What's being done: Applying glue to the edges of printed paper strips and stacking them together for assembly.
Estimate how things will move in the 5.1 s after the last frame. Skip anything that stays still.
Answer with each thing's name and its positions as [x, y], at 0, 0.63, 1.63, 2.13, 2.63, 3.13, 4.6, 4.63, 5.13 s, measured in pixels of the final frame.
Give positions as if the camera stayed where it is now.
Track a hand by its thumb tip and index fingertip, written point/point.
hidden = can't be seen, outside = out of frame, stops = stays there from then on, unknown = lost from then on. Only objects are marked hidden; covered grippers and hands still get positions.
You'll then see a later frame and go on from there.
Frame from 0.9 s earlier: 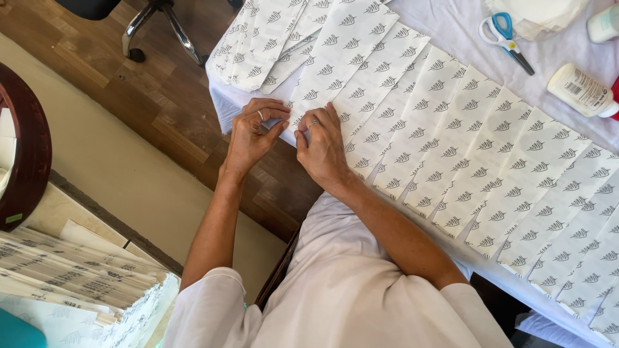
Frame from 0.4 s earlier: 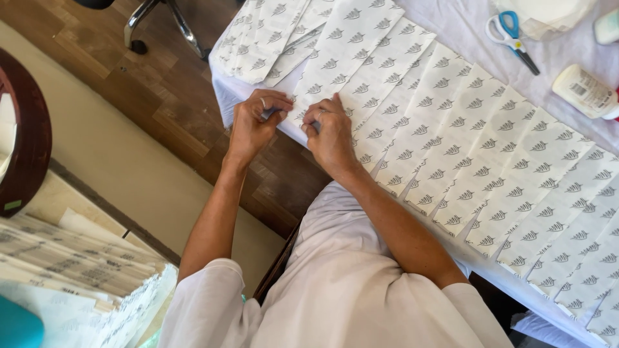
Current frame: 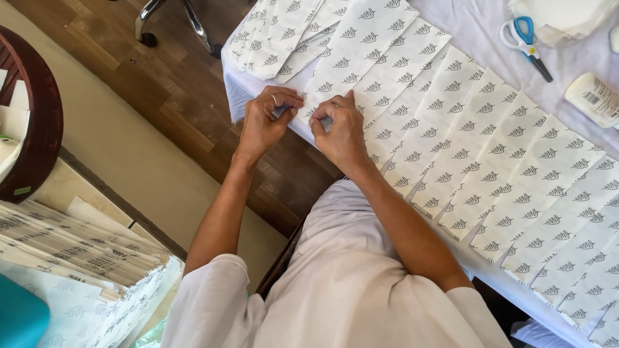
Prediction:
left hand: [297, 110]/[301, 108] [296, 110]/[301, 109] [295, 110]/[301, 109] [297, 112]/[302, 108] [302, 113]/[305, 108] [301, 112]/[305, 108] [386, 117]/[404, 124] [400, 121]/[418, 127] [578, 195]/[593, 202]
right hand: [313, 120]/[314, 121] [306, 126]/[311, 125] [308, 124]/[316, 123] [312, 125]/[315, 121] [315, 125]/[316, 120] [312, 124]/[315, 119] [436, 165]/[446, 163] [449, 170]/[460, 170] [611, 200]/[616, 199]

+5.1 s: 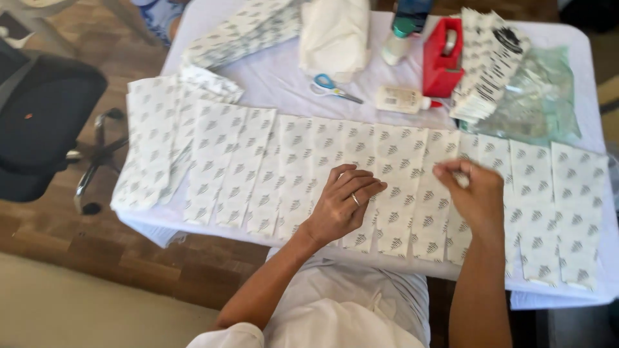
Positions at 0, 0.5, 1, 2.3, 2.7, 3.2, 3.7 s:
blue and white scissors: [336, 90] [336, 90] [336, 90] [251, 95] [156, 139] [163, 146] [163, 146]
printed paper strip: [151, 140] [151, 140] [153, 187] [138, 149] stops
white glue bottle with red tip: [401, 100] [395, 95] [391, 101] [384, 98] [384, 98] [384, 98] [392, 93]
left hand: [372, 190]/[385, 189] [363, 194]/[373, 189] [174, 172]/[153, 160] [173, 162]/[123, 128] [153, 185]/[136, 166] [138, 174]/[128, 160] [250, 139]/[253, 131]
right hand: [433, 171]/[436, 168] [406, 102]/[394, 76] [397, 114]/[400, 88] [265, 108]/[265, 104] [160, 152]/[164, 148] [300, 97]/[299, 86] [395, 99]/[396, 73]

